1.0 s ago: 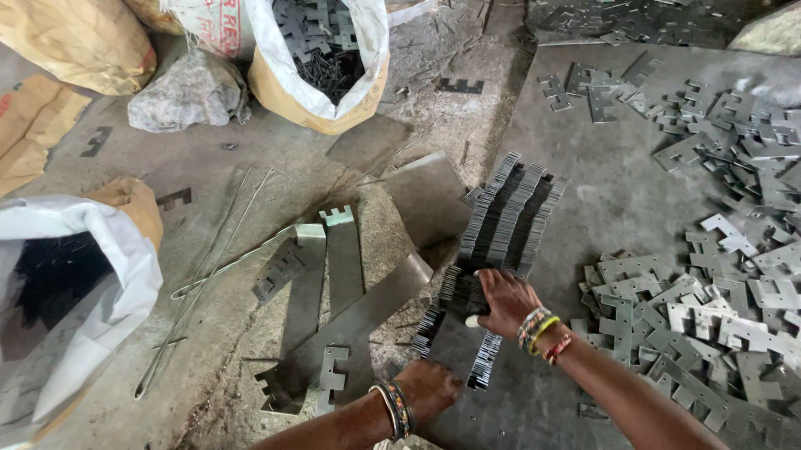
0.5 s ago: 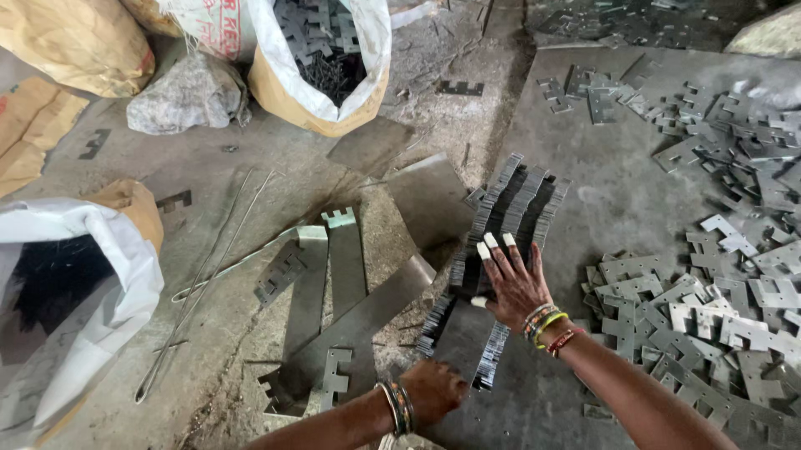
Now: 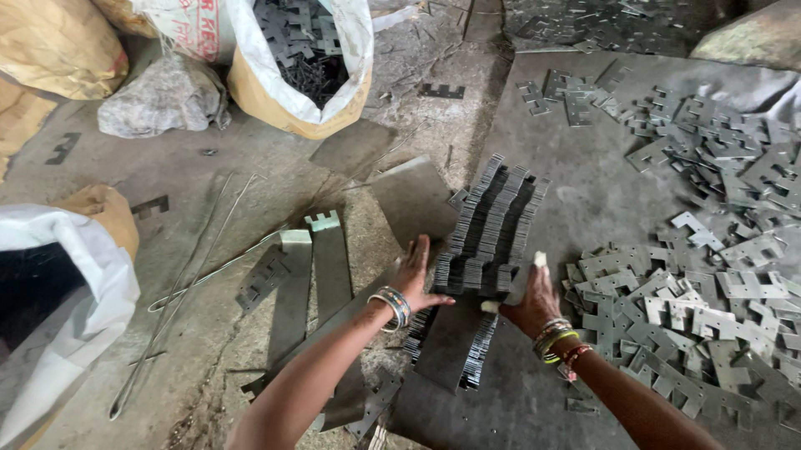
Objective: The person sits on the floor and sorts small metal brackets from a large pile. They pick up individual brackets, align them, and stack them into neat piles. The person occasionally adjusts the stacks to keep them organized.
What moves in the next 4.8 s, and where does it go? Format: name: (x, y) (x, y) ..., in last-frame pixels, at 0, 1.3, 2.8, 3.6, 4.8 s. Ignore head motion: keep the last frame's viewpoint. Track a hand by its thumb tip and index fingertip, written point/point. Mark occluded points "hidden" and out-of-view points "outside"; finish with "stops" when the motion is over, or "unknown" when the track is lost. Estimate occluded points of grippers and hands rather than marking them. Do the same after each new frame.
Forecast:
small bunch of notched metal brackets: hidden (576, 318) (529, 396) (534, 402) (494, 400)
left hand: (453, 304)/(423, 235) (595, 334)/(567, 311) (550, 386)/(529, 367) (536, 377)/(542, 378) (481, 356)/(509, 380)
right hand: (485, 306)/(531, 258) (642, 395)/(658, 361) (614, 361)/(626, 336) (592, 369)/(617, 349) (558, 366)/(539, 345)

